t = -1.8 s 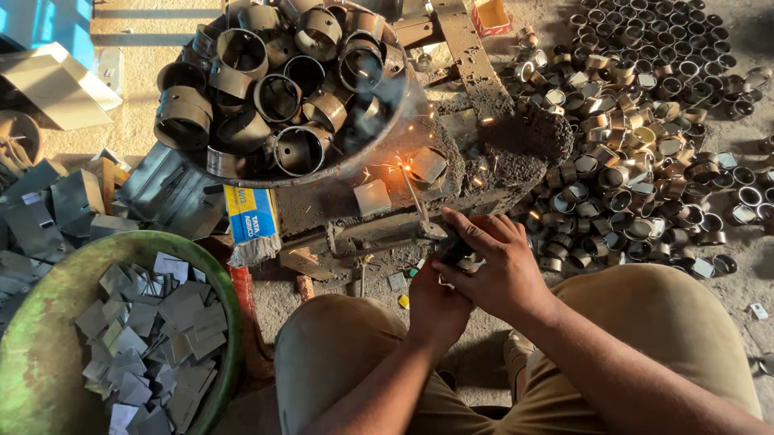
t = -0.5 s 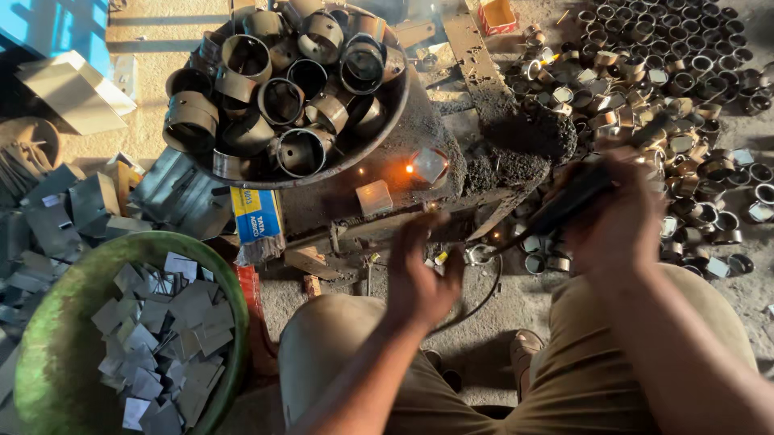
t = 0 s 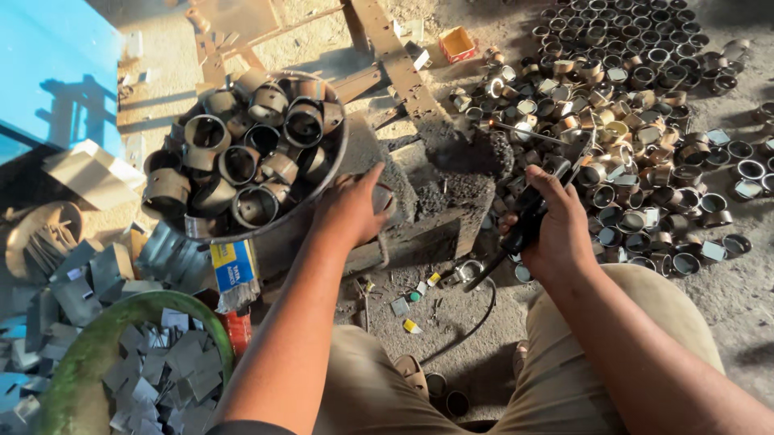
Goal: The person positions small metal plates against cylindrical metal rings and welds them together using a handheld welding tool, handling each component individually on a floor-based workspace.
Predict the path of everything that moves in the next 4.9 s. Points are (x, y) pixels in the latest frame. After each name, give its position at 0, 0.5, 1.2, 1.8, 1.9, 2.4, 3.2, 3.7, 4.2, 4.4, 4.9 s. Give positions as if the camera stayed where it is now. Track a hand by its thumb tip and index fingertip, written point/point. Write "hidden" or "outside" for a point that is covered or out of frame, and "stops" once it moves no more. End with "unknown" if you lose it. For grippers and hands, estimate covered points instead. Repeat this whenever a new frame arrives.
black welding electrode holder: (538, 208) (578, 194) (539, 214) (561, 211) (561, 209) (536, 214) (530, 221) (533, 227) (530, 230) (528, 228) (515, 227)
metal ring with welded square plate: (381, 201) (403, 204) hidden hidden hidden hidden hidden hidden hidden hidden hidden
cylindrical metal ring: (254, 205) (254, 205) (267, 201) (277, 198) (278, 199) (325, 203) (377, 213) (382, 207) stops
small square metal plate: (348, 231) (348, 231) (348, 231) (348, 231) (348, 231) hidden hidden hidden (339, 232) (335, 229) (365, 203)
left hand: (388, 219)/(378, 160) (407, 218)/(423, 162) (371, 204)/(354, 181) (298, 205)/(270, 203) (299, 202)/(267, 198) (334, 217)/(294, 184) (397, 232)/(364, 210) (372, 240)/(337, 211) (335, 250)/(322, 221) (333, 246)/(315, 220) (365, 221)/(341, 207)
right hand: (533, 170)/(539, 179) (579, 177)/(583, 159) (570, 183)/(546, 187) (571, 178)/(559, 185) (567, 180)/(555, 188) (539, 187)/(527, 187) (530, 198)/(520, 201) (532, 200)/(526, 201) (528, 201)/(521, 202) (526, 202)/(520, 203) (510, 207)/(513, 203)

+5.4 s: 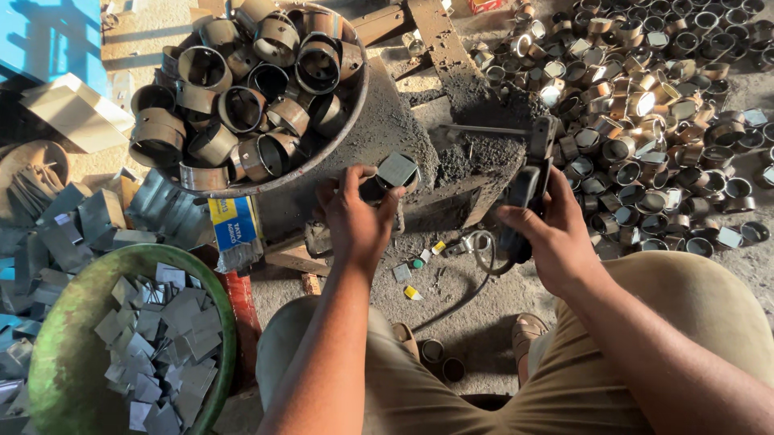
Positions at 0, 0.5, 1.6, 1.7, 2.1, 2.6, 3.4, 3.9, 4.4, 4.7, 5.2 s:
black welding electrode holder: (525, 199) (500, 214) (487, 220) (487, 219) (485, 217) (494, 211) (439, 245) (435, 245) (504, 195) (535, 190) (542, 205)
cylindrical metal ring: (400, 176) (400, 176) (400, 176) (400, 176) (400, 176) (400, 176) (400, 176) (400, 176) (400, 176) (394, 179) (411, 205)
small square metal plate: (397, 169) (394, 172) (394, 172) (391, 170) (390, 171) (391, 171) (389, 171) (389, 171) (389, 171) (396, 176) (418, 204)
left hand: (400, 192)/(372, 174) (399, 196)/(373, 176) (401, 198)/(387, 183) (401, 199)/(388, 182) (401, 197)/(389, 180) (391, 200)/(382, 174) (312, 187)/(301, 165) (312, 186)/(300, 166) (371, 194)/(354, 142) (399, 205)/(390, 134) (414, 223)/(426, 177)
right hand: (508, 209)/(525, 171) (468, 250)/(502, 182) (457, 259)/(495, 185) (456, 258)/(495, 185) (458, 256)/(488, 187) (460, 243)/(488, 179) (424, 274)/(425, 207) (422, 272)/(423, 209) (482, 208)/(501, 168) (537, 178)/(547, 156) (574, 182)/(603, 152)

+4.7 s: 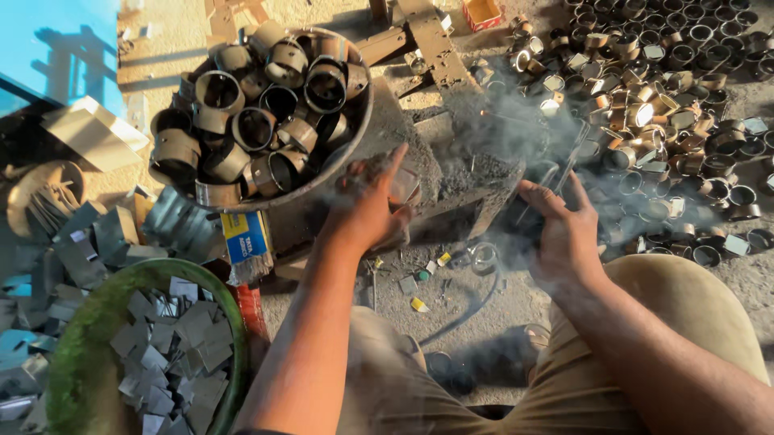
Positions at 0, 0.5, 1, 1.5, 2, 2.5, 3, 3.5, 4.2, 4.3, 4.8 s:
black welding electrode holder: (538, 199) (544, 214) (628, 190) (625, 186) (603, 182) (588, 187) (580, 188) (573, 190) (569, 196) stops
cylindrical metal ring: (403, 187) (419, 212) hidden hidden hidden hidden hidden hidden hidden hidden hidden
small square metal plate: (404, 184) (425, 211) hidden hidden hidden hidden hidden hidden hidden hidden hidden
cylindrical metal ring: (226, 162) (226, 162) (226, 162) (267, 171) (266, 161) (298, 160) (387, 172) (399, 174) stops
left hand: (407, 211)/(400, 144) (421, 230)/(433, 185) (467, 161)/(451, 110) (290, 168)/(274, 162) (272, 167)/(254, 157) (289, 185)/(286, 179) (381, 196)/(369, 175) (403, 197)/(406, 182) (411, 191)/(407, 184) stops
right hand: (540, 187)/(551, 167) (575, 192)/(605, 164) (605, 201)/(641, 156) (614, 186)/(629, 172) (594, 180)/(608, 169) (579, 183)/(595, 174) (568, 189)/(581, 170) (563, 188)/(576, 172) (558, 194)/(570, 175) stops

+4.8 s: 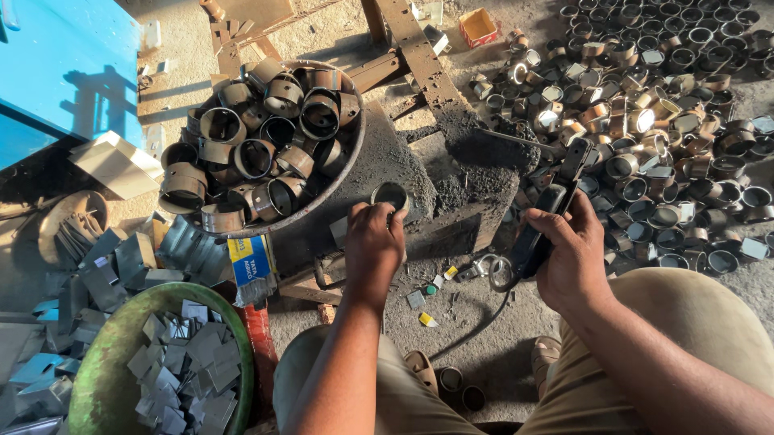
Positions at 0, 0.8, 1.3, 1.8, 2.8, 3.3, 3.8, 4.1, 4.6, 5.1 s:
black welding electrode holder: (547, 213) (546, 213) (552, 216) (547, 215) (546, 215) (536, 216) (494, 224) (480, 238) (471, 238) (466, 233)
small square metal plate: (339, 231) (339, 231) (350, 232) (351, 220) (388, 191) stops
left hand: (403, 212)/(393, 210) (406, 210)/(394, 209) (359, 246)/(340, 216) (358, 231)/(331, 212) (397, 211)/(367, 188) (398, 212)/(364, 188) (396, 210)/(371, 188) (395, 207)/(383, 198) (394, 210)/(383, 202) (395, 215)/(383, 199)
right hand: (536, 214)/(546, 190) (535, 214)/(546, 192) (540, 213)/(551, 192) (538, 212)/(545, 189) (536, 213)/(545, 199) (528, 216)/(536, 198) (474, 249)/(493, 213) (446, 269)/(472, 209) (440, 269)/(466, 207) (434, 266)/(461, 212)

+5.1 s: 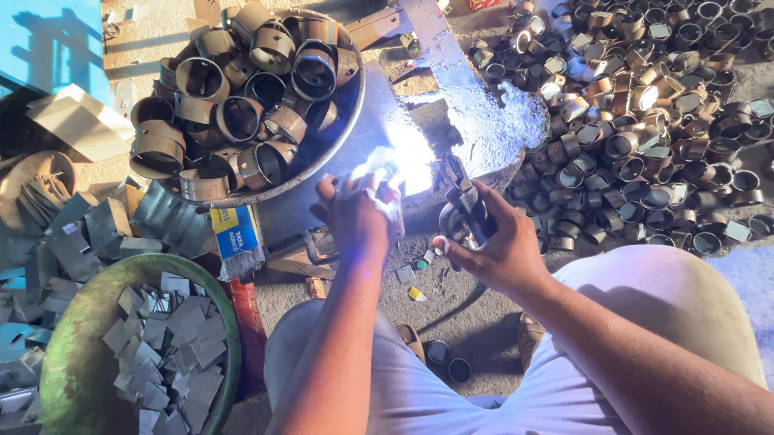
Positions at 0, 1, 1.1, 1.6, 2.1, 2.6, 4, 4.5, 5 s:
black welding electrode holder: (469, 211) (461, 217) (450, 228) (427, 237) (420, 241) (506, 186) (604, 170) (596, 171) (570, 181)
cylindrical metal ring: (313, 71) (313, 71) (313, 71) (313, 71) (313, 71) (313, 71) (335, 76) (341, 99) (402, 181)
left hand: (392, 191)/(380, 174) (351, 186)/(339, 160) (336, 188)/(327, 165) (303, 191)/(294, 175) (299, 192)/(289, 173) (408, 195)/(379, 127) (363, 87)/(336, 79) (319, 120)/(304, 115) (411, 186)/(378, 137)
right hand: (436, 246)/(465, 189) (429, 251)/(458, 181) (421, 264)/(443, 188) (410, 274)/(422, 201) (404, 270)/(420, 201) (466, 210)/(492, 176) (582, 179)/(615, 143) (577, 174)/(600, 145) (553, 182)/(572, 156)

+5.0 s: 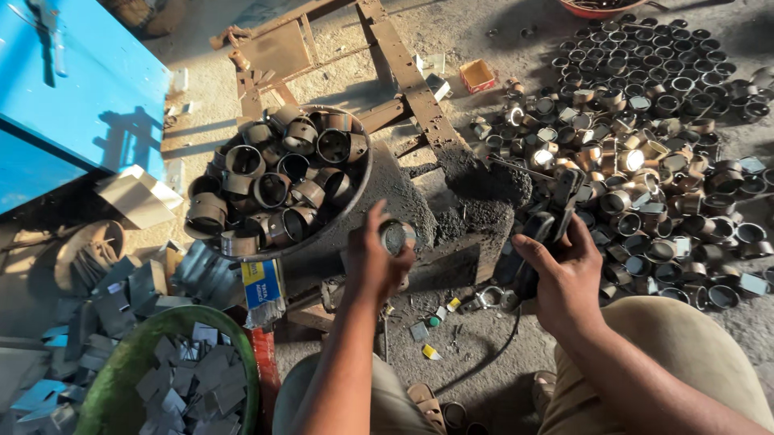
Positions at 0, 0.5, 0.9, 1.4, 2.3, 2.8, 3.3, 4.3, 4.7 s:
black welding electrode holder: (538, 239) (535, 240) (529, 243) (528, 242) (482, 269) (478, 270) (479, 270) (475, 265) (483, 255)
small square metal plate: (361, 258) (361, 258) (359, 253) (383, 226) (404, 226) stops
left hand: (406, 242)/(378, 201) (377, 263)/(348, 224) (354, 270)/(340, 234) (383, 247)/(359, 227) (406, 248)/(385, 226) (402, 247)/(394, 232) stops
right hand: (522, 240)/(540, 218) (515, 241)/(534, 221) (516, 240)/(532, 218) (514, 241)/(531, 220) (461, 301)/(486, 234) (455, 304)/(480, 235) (454, 303)/(480, 236) (452, 297)/(466, 247) (465, 287)/(477, 234)

